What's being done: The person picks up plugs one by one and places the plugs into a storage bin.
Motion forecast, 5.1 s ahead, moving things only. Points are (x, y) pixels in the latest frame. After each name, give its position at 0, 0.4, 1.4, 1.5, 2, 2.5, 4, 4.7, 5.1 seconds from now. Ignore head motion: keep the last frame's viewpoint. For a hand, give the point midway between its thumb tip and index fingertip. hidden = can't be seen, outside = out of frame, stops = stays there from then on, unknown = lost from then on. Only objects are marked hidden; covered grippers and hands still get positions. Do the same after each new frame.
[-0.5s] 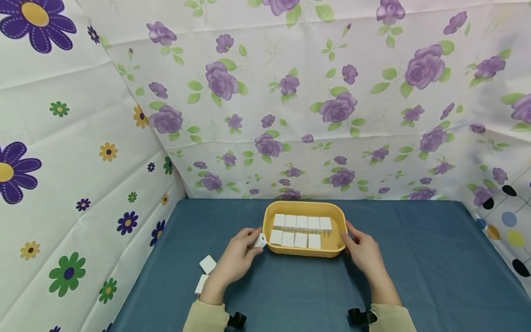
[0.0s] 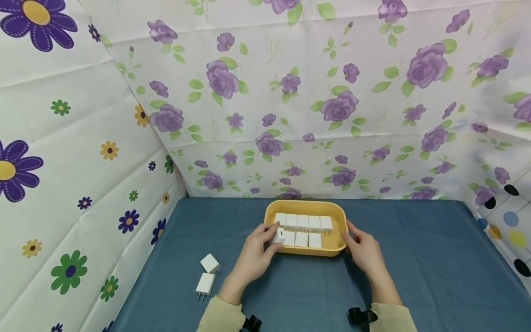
white charger plug: (279, 236) (301, 234) (323, 229) (326, 229) (331, 235) (331, 236) (330, 237) stops
left hand: (278, 230) (301, 227) (323, 226) (325, 226) (330, 233) (329, 238) (333, 228) (291, 222) (231, 223)

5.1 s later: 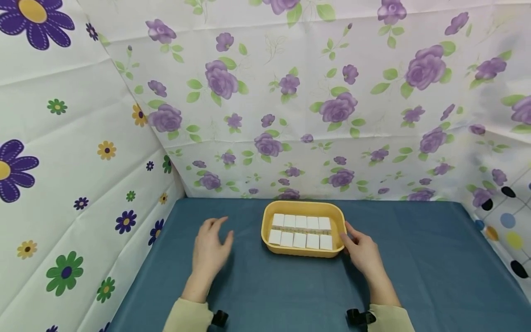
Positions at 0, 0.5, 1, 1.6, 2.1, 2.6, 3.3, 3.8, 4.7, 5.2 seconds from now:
white charger plug: (208, 265) (208, 265) (207, 264) (208, 263) (208, 262) (213, 259) (220, 253) (242, 242) (278, 223) (281, 218)
left hand: (229, 224) (200, 245) (206, 257) (210, 258) (213, 255) (217, 255) (221, 248) (243, 236) (277, 221) (277, 219)

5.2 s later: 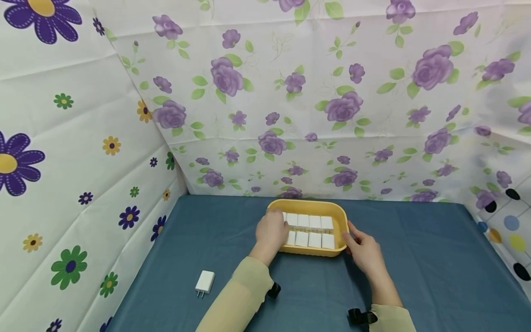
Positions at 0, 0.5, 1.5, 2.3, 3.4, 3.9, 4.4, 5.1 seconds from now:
left hand: (280, 218) (281, 215) (282, 213) (283, 213) (214, 253) (201, 272) (208, 276) (211, 276)

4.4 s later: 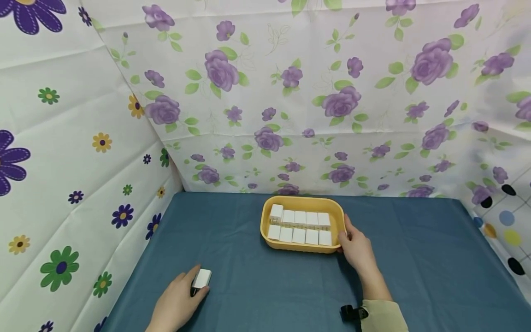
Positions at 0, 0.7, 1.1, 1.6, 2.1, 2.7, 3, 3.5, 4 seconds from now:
white charger plug: (202, 279) (203, 279) (205, 279) (208, 279) (223, 268) (249, 255) (265, 243) (286, 221) (293, 212)
left hand: (204, 274) (207, 274) (209, 274) (212, 274) (228, 263) (252, 249) (267, 237) (285, 219) (290, 212)

